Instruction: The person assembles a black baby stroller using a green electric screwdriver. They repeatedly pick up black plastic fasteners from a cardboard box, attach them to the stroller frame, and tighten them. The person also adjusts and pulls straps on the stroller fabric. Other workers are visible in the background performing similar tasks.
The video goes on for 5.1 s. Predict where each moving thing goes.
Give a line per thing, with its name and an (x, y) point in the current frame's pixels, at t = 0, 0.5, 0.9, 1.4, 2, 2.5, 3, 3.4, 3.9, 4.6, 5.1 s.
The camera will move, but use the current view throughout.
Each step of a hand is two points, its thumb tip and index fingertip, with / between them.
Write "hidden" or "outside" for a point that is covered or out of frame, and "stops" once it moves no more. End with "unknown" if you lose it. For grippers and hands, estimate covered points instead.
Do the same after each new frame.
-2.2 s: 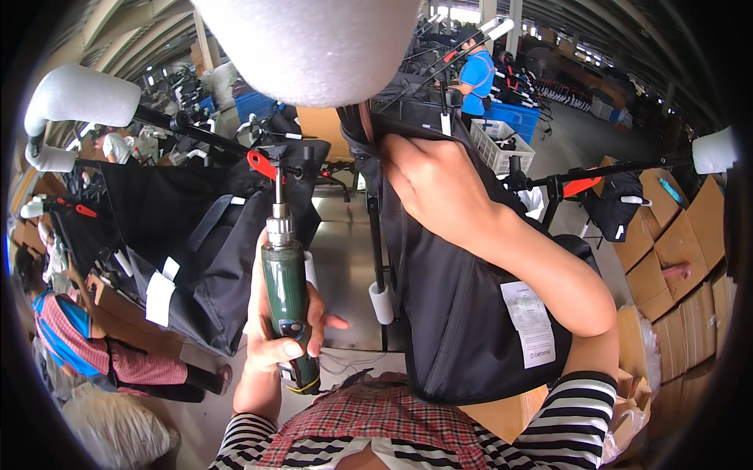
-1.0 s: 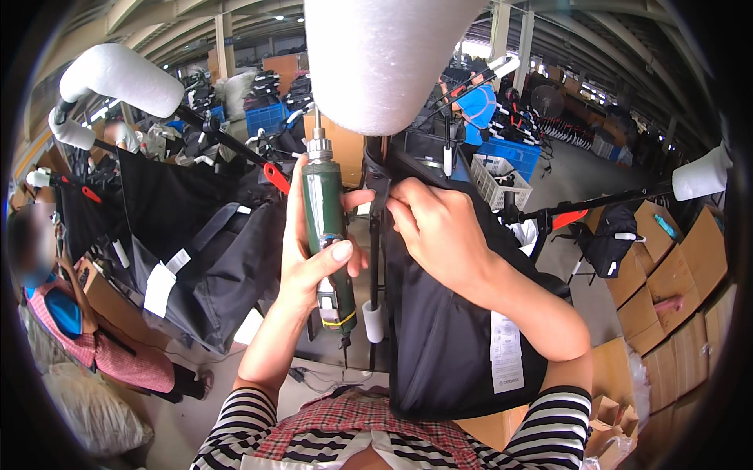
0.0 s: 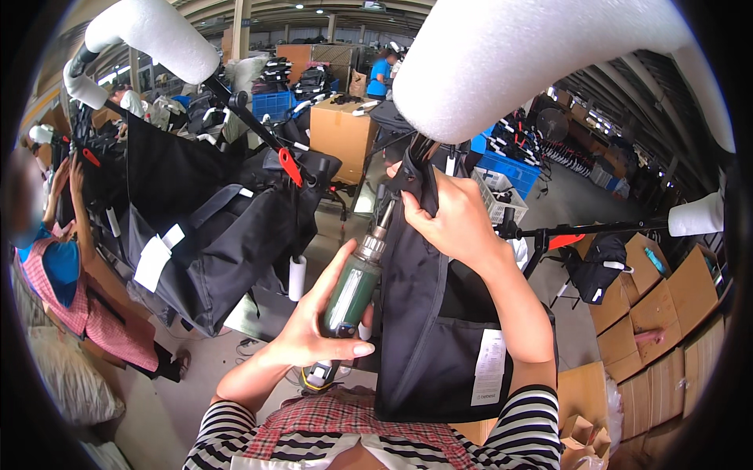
green electric screwdriver: (351, 296) (363, 297) (371, 303) (374, 301) (326, 387) (415, 328) (400, 338) (404, 313) (421, 322) (433, 306) (428, 316)
black baby stroller: (453, 288) (454, 285) (458, 289) (463, 295) (512, 336) (512, 336) (515, 307) (528, 310) (465, 258) (510, 280) (512, 281)
left hand: (371, 354)/(350, 244) (385, 348)/(357, 246) (382, 339)/(375, 250) (384, 337)/(373, 245) (329, 412)/(357, 396) (392, 378)/(436, 277) (377, 388)/(424, 293) (381, 356)/(426, 272) (406, 369)/(439, 278) (422, 354)/(445, 252) (416, 365)/(440, 262)
right hand: (407, 195)/(410, 183) (409, 201)/(399, 172) (409, 199)/(404, 170) (409, 201)/(407, 171) (585, 384)/(585, 373) (441, 351)/(439, 348) (483, 372)/(477, 364) (594, 431)/(595, 418) outside/(618, 469) (549, 328)/(543, 322) (535, 277)/(532, 287)

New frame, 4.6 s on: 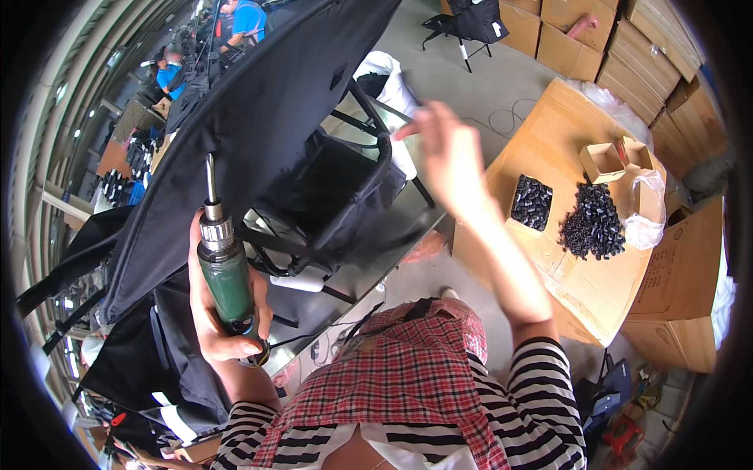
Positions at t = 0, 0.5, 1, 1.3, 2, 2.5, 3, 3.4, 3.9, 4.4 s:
green electric screwdriver: (228, 280) (240, 288) (239, 276) (240, 276) (243, 275) (251, 277) (330, 384) (357, 383) (361, 390) (319, 356)
black baby stroller: (282, 147) (279, 147) (274, 135) (269, 132) (267, 129) (264, 134) (325, 198) (306, 197) (192, 336) (160, 372)
left hand: (256, 339)/(201, 215) (268, 349)/(214, 221) (269, 339)/(217, 210) (271, 338)/(218, 210) (273, 337)/(224, 209) (277, 348)/(233, 212) (356, 375)/(350, 347) (382, 387)/(350, 361) (369, 389)/(351, 375) (327, 355)/(317, 346)
right hand: (424, 116)/(415, 116) (335, 94)/(348, 104) (334, 87)/(349, 87) (342, 105)/(353, 108) (343, 89)/(356, 99) (355, 107)/(373, 83) (505, 127)/(506, 121) (356, 71)/(349, 91) (209, 241)/(213, 253) (237, 233)/(244, 228)

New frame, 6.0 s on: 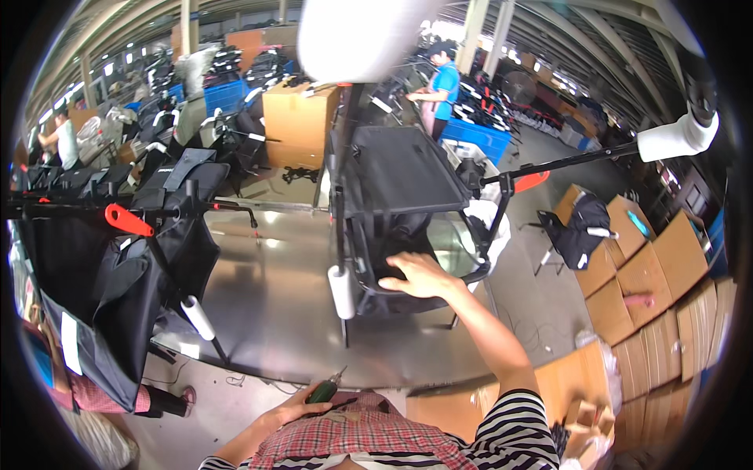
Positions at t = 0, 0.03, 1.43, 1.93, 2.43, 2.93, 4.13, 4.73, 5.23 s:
green electric screwdriver: (322, 392) (316, 401) (385, 430) (405, 430) (323, 408) (266, 350) (300, 300) (272, 322) (246, 377)
black baby stroller: (406, 206) (399, 219) (413, 261) (413, 261) (413, 261) (419, 240) (427, 246) (419, 269) (424, 319)
black plastic fastener: hidden hidden (540, 414) (454, 353) (378, 332) (298, 272) (311, 217) (249, 211) (213, 253)
left hand: (330, 407)/(326, 388) (328, 414)/(324, 393) (393, 442)/(389, 418) outside/(412, 388) (307, 443)/(344, 368) (244, 390)/(286, 309) (313, 334)/(301, 260) (279, 365)/(262, 267) (252, 420)/(238, 322)
right hand: (380, 289)/(395, 280) (386, 308)/(405, 303) (533, 404)/(538, 404) (453, 360)/(458, 350) (381, 336)/(380, 331) (373, 204)/(386, 199) (351, 184)/(354, 180) (530, 323)/(525, 238) (447, 326)/(444, 306)

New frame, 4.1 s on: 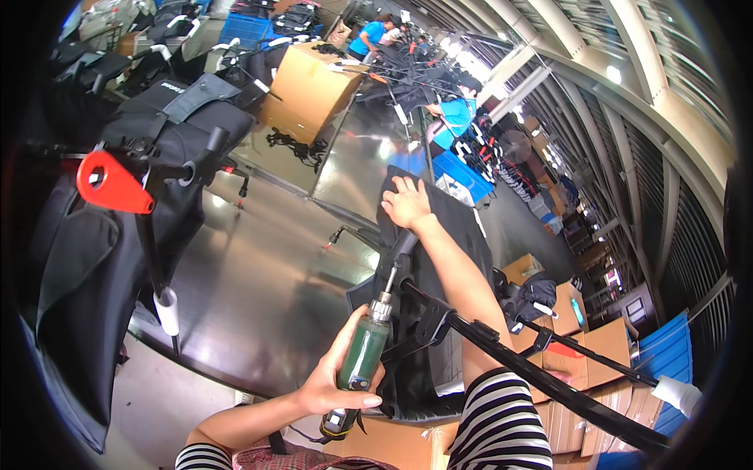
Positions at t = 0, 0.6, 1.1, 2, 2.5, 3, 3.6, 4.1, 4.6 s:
green electric screwdriver: (362, 356) (376, 406) outside outside outside outside outside outside outside
black baby stroller: (429, 288) (463, 336) (419, 360) (479, 417) (485, 414) (494, 414) (498, 413) (465, 408) (479, 403)
black plastic fastener: (397, 263) (412, 284) (412, 377) (444, 361) (533, 390) (582, 398) (582, 395) (566, 389) (583, 383)
left hand: (382, 399)/(363, 305) (400, 455)/(352, 329) outside/(338, 412) outside/(349, 400) outside/(426, 430) outside/(479, 438) outside/(486, 447) outside/(454, 461) outside/(475, 445)
right hand: (386, 202)/(387, 197) (566, 405)/(573, 346) (464, 384)/(455, 362) (583, 396)/(609, 362) (582, 382)/(609, 364) (581, 392)/(607, 376) (589, 398)/(623, 379) (588, 403)/(619, 390) (597, 403)/(629, 394)

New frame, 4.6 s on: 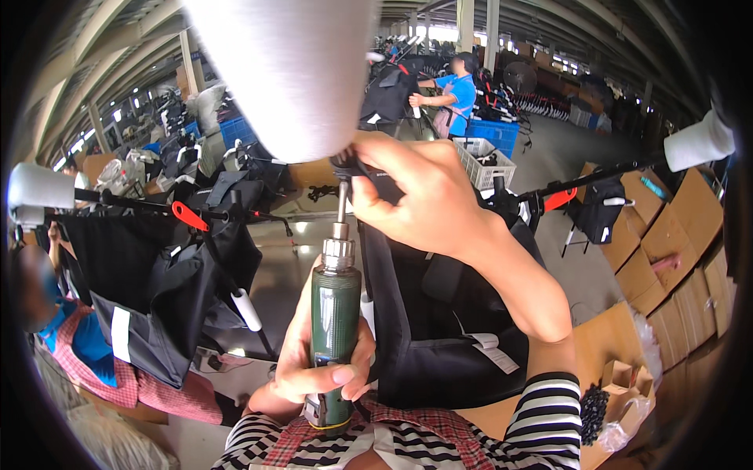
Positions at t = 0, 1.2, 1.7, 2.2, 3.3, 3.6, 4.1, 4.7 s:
green electric screwdriver: (334, 323) (360, 374) (406, 375) (358, 378) (264, 292) (253, 287) (272, 287) (288, 290)
black plastic fastener: hidden hidden (495, 275) (438, 285) (280, 166) (257, 168) (268, 177) hidden
left hand: (354, 373)/(326, 257) (363, 425)/(359, 316) (402, 443)/(424, 324) (351, 447)/(379, 327) (246, 351)/(276, 232) (238, 334)/(262, 236) (273, 330)/(274, 244) (304, 316)/(272, 240)
right hand: (359, 180)/(349, 152) (548, 373)/(555, 369) (494, 286)/(497, 268) (439, 290)/(440, 275) (306, 349)/(298, 325) (323, 233)/(321, 218) (380, 193)/(387, 186) (348, 211)/(349, 185)

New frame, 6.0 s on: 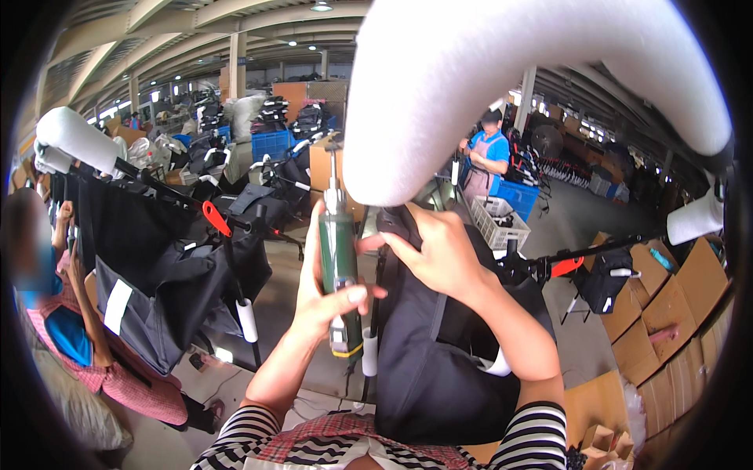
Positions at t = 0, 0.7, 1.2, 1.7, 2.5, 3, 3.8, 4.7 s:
green electric screwdriver: (339, 258) (352, 336) (366, 337) (371, 345) (407, 343) (430, 341) (400, 388) (407, 383)
black baby stroller: (453, 323) (449, 327) (453, 326) (454, 339) (444, 338) (444, 338) (432, 314) (486, 319)
black plastic fastener: (333, 146) (385, 240) (388, 235) (388, 234) hidden hidden hidden hidden
left hand: (364, 293)/(317, 206) (374, 385)/(350, 286) (390, 375)/(357, 288) (385, 369)/(371, 289) (345, 422)/(362, 415) (435, 358)/(446, 289) (392, 403)/(415, 343) (405, 397)/(427, 347)
right hand: (386, 237)/(387, 209) (398, 241)/(394, 212) (396, 239)/(400, 218) (396, 239)/(399, 217) (612, 389)/(610, 378) (451, 375)/(452, 369) (405, 385)/(376, 391) (576, 463)/(576, 453)

